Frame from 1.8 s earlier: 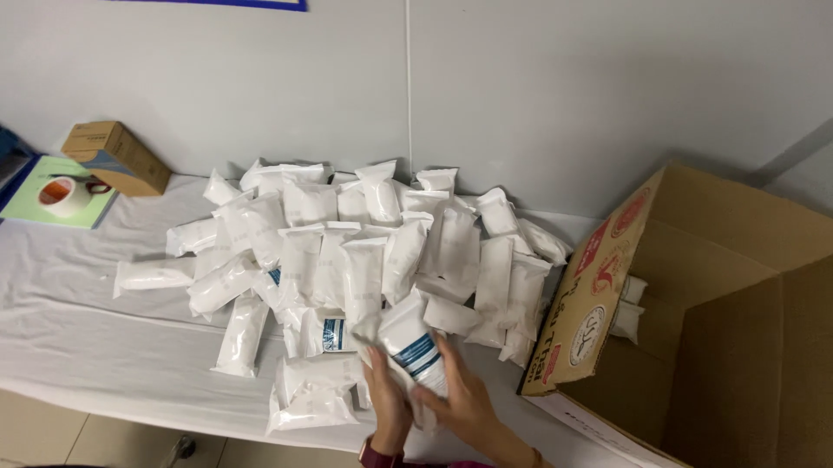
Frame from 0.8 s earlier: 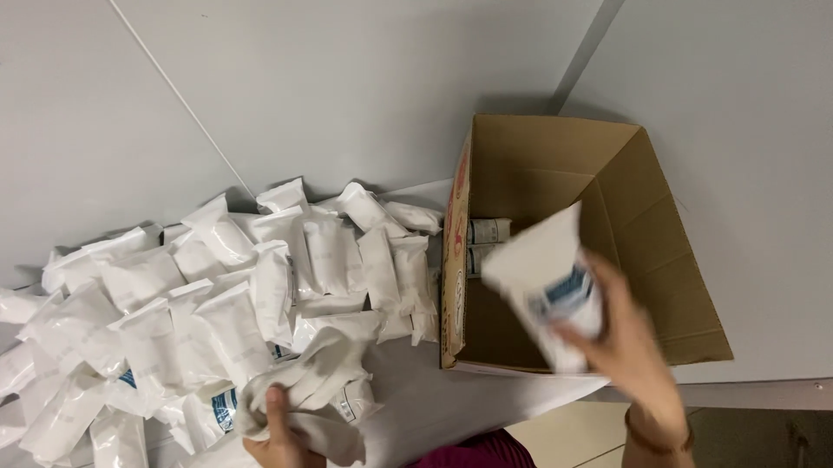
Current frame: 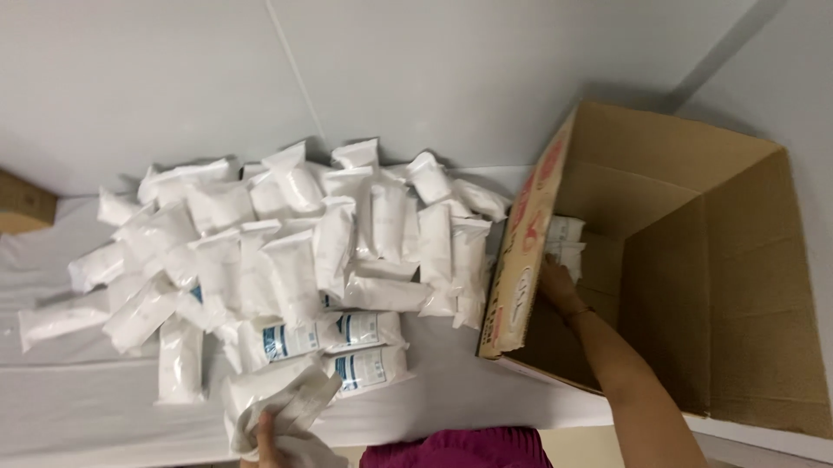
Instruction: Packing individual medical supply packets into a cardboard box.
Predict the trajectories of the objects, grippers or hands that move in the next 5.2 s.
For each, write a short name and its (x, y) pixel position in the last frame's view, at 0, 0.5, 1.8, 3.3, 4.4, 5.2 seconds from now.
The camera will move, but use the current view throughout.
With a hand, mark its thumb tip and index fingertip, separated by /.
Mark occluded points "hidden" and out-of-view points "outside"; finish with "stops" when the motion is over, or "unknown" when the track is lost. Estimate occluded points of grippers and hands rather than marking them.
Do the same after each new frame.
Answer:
white wiping cloth: (280, 406) (252, 426) (339, 302) (286, 443) (386, 358) (356, 341)
white packet with blue label: (368, 369) (368, 369) (385, 364) (408, 363) (452, 381) (427, 396)
left hand: (265, 416)/(261, 408) (205, 441)/(224, 408) (349, 314)/(350, 299) (281, 425)/(297, 421) (376, 384)/(383, 371) (370, 336)/(371, 332)
right hand: (532, 274)/(530, 260) (567, 401)/(569, 391) (382, 353)/(381, 330) (399, 370)/(393, 369) (452, 392)/(443, 386) (454, 457)/(444, 382)

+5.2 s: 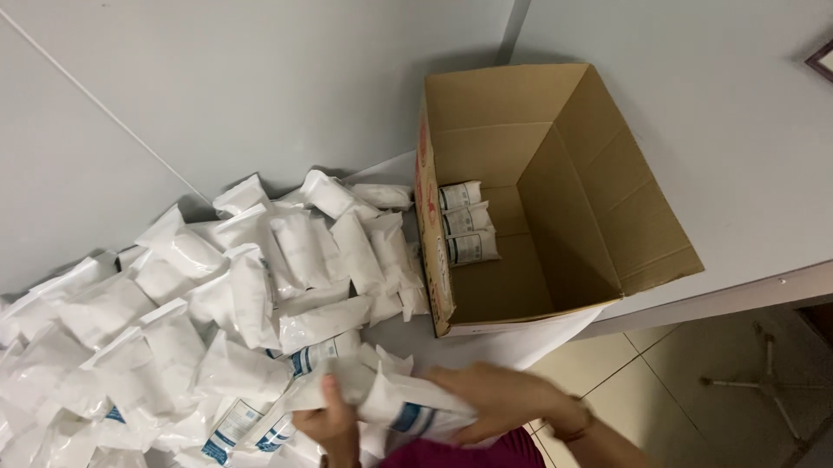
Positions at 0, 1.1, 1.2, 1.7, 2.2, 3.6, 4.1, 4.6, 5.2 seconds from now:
white wiping cloth: (325, 387) (270, 444) (255, 448) (254, 450) (349, 424) (306, 393) (376, 428) (281, 408) (298, 416)
white packet with blue label: (414, 406) (484, 278) (468, 275) stops
white packet with blue label: outside outside outside (377, 417) (384, 363) (352, 405) (327, 380) (359, 393) (483, 284)
left hand: (337, 376)/(337, 372) outside/(245, 464) outside outside/(239, 466) outside/(357, 460) (317, 384)/(324, 371) (347, 392)/(354, 375) (294, 401)/(288, 400) (264, 423)/(242, 407)
right hand: (458, 448)/(422, 384) (468, 269)/(478, 253) (481, 307)/(485, 294) (393, 408)/(366, 409) (410, 380)/(395, 350) (354, 389)/(352, 360) (339, 400)/(335, 342) (390, 411)/(371, 353) (474, 280)/(465, 273)

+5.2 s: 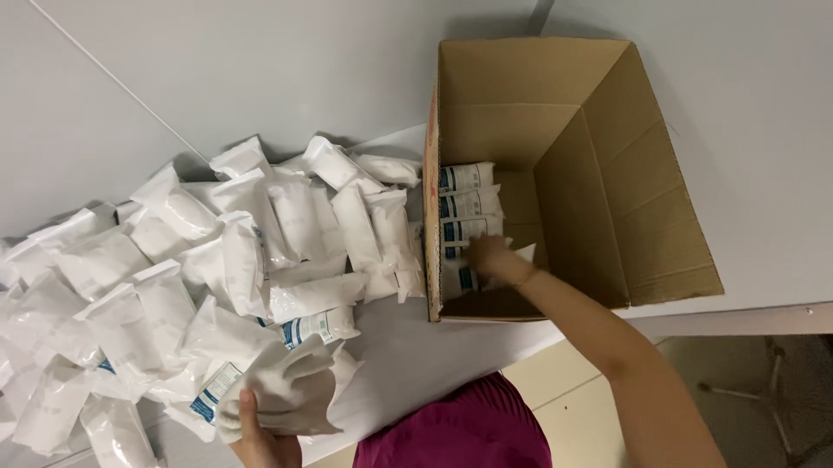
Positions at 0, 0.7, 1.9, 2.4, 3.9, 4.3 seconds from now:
white wiping cloth: (284, 390) (297, 401) (286, 387) (330, 354) (263, 377) (293, 398)
white packet with blue label: (484, 273) (469, 294) stops
white packet with blue label: (344, 371) (341, 378) (341, 319) (324, 309) (325, 375) (324, 366)
left hand: (248, 395)/(229, 375) (332, 402)/(308, 388) (326, 419)/(331, 420) (350, 362)/(362, 357) (293, 367)/(284, 349) (332, 398)/(312, 366)
right hand: (476, 266)/(467, 258) (470, 244)/(488, 222) (360, 334)/(361, 318) (367, 323)/(345, 319) (338, 411)/(337, 340) (337, 387)/(344, 340)

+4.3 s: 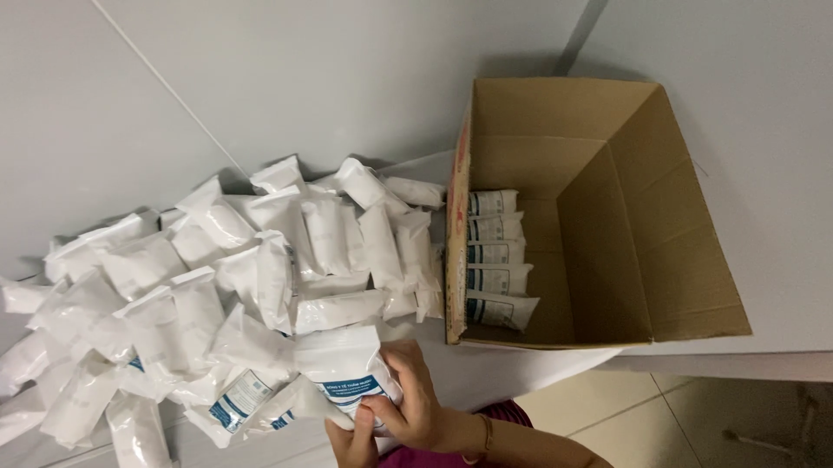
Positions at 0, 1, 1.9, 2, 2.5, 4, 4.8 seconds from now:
white wiping cloth: (319, 403) (345, 404) (269, 419) (279, 428) (356, 375) (332, 384) hidden
white packet with blue label: (351, 374) (510, 327) (506, 332) stops
white packet with blue label: (280, 412) (280, 412) (318, 390) (332, 396) (402, 400) (363, 361) (477, 273)
left hand: (356, 407)/(338, 373) (330, 450)/(316, 432) (319, 424)/(296, 418) (319, 421)/(303, 404) (381, 419)/(370, 385) (321, 361)/(332, 357) unknown
right hand: (368, 395)/(379, 349) (507, 324)/(490, 298) (539, 232)/(545, 231) (591, 262)/(580, 270) (387, 368)/(384, 344) (371, 407)/(372, 340) (516, 319)/(520, 261)

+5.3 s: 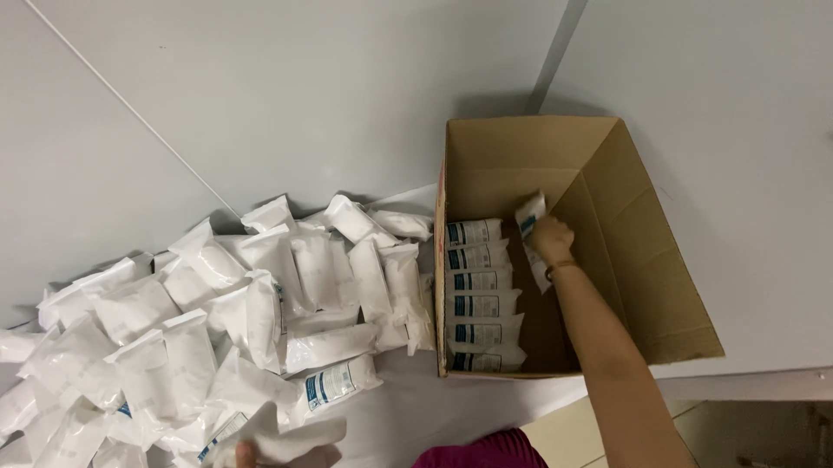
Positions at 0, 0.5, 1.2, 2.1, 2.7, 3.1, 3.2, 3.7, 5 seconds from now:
white wiping cloth: hidden (302, 459) (311, 456) (268, 447) (350, 412) (315, 401) (325, 395) (307, 402) hidden
white packet with blue label: (338, 382) (338, 382) (350, 394) (363, 397) (313, 363) (370, 433) (372, 407) (344, 404) (478, 290)
right hand: (525, 241)/(542, 236) (521, 269)/(540, 234) (514, 193)/(516, 190) (388, 388)/(361, 395) (384, 400)/(347, 394) (357, 418)/(353, 388) (343, 404)/(354, 377) (341, 433)/(333, 397) (529, 336)/(516, 279)

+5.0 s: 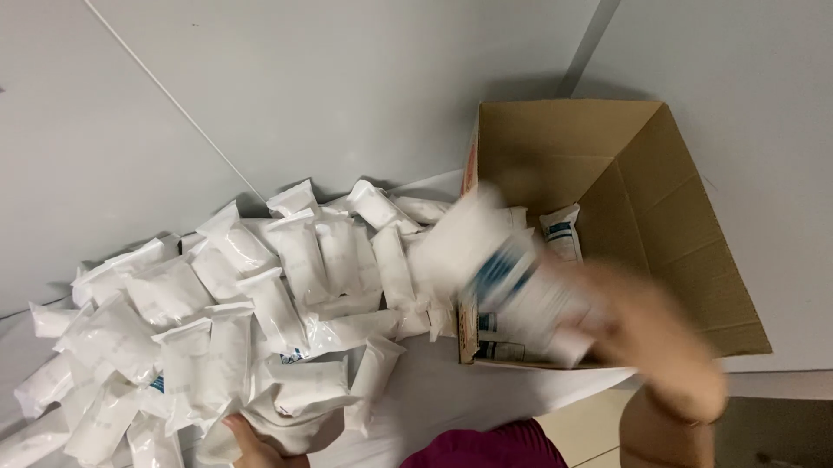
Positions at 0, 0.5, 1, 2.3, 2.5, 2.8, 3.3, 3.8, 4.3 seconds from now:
white wiping cloth: hidden hidden (286, 445) (333, 322) (285, 383) (329, 404) (346, 351) (365, 366) (334, 378)
white packet with blue label: (501, 276) (549, 249) (546, 244) (498, 249) stops
white packet with blue label: (372, 380) (372, 380) (372, 380) (366, 376) (362, 380) (363, 352) (391, 402) (368, 365) (367, 381)
right hand: (554, 323)/(543, 265) (549, 256)/(542, 225) (531, 261)/(538, 228) (366, 384)/(353, 356) (375, 372)/(357, 376) (382, 361)/(357, 358) (377, 391)/(387, 365) (393, 376)/(379, 371) (360, 413)/(355, 369)

